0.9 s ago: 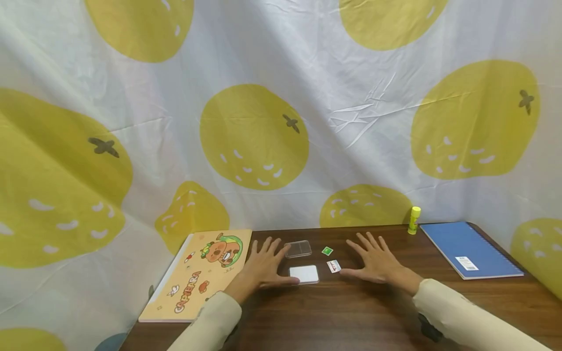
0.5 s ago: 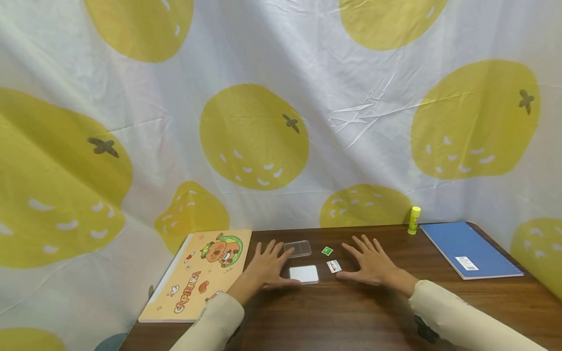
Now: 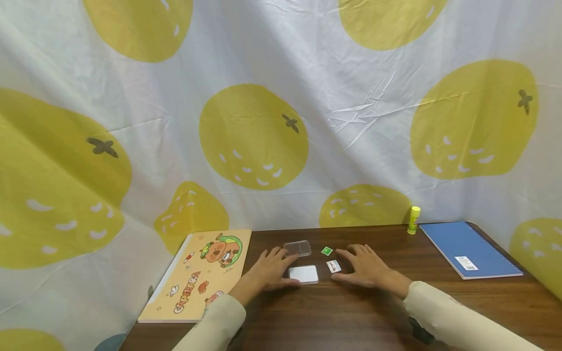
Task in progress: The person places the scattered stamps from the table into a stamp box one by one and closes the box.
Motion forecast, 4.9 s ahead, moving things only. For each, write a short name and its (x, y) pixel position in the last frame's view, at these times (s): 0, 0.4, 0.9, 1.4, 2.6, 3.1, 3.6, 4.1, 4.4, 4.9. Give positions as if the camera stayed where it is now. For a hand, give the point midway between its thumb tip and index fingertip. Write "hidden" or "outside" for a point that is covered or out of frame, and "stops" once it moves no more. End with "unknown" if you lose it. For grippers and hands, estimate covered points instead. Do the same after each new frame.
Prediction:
white stamp with red picture: (334, 266) (334, 266) (332, 267) (331, 268) (333, 271) (332, 270) (331, 270) (329, 268) (324, 266) (313, 268)
right hand: (335, 257) (332, 260) (331, 262) (330, 262) (332, 265) (332, 265) (330, 263) (328, 260) (323, 258) (313, 259)

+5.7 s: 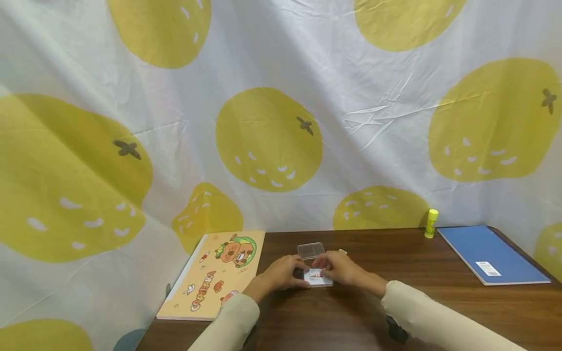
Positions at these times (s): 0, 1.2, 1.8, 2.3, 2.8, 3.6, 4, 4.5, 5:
right hand: (319, 264) (316, 269) (316, 268) (317, 266) (325, 260) (337, 250) (341, 250) (342, 254) (343, 260)

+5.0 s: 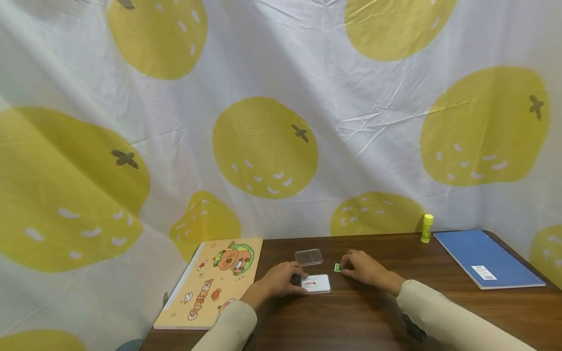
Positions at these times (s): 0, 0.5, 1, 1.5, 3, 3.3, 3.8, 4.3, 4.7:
green stamp: (338, 267) (340, 272) (342, 274) (342, 275) (342, 277) (340, 274) (332, 272) (326, 275) (323, 279)
right hand: (340, 266) (339, 266) (341, 270) (340, 270) (340, 268) (338, 265) (331, 263) (324, 267) (322, 270)

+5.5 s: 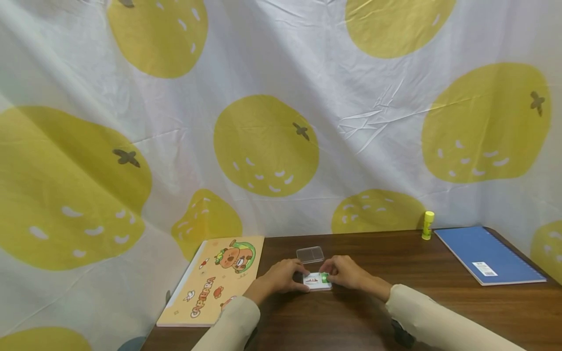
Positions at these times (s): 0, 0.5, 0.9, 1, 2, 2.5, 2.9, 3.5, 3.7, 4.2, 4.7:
clear plastic box lid: (310, 254) (310, 254) (310, 254) (310, 254) (310, 254) (310, 254) (311, 254) (313, 259) (313, 260) (314, 264) (316, 270)
left hand: (311, 276) (311, 276) (311, 275) (311, 274) (301, 256) (303, 250) (305, 251) (307, 257) (308, 257) (308, 262) (308, 268)
right hand: (325, 270) (326, 271) (326, 269) (326, 269) (328, 253) (323, 248) (319, 250) (321, 256) (322, 256) (323, 261) (324, 267)

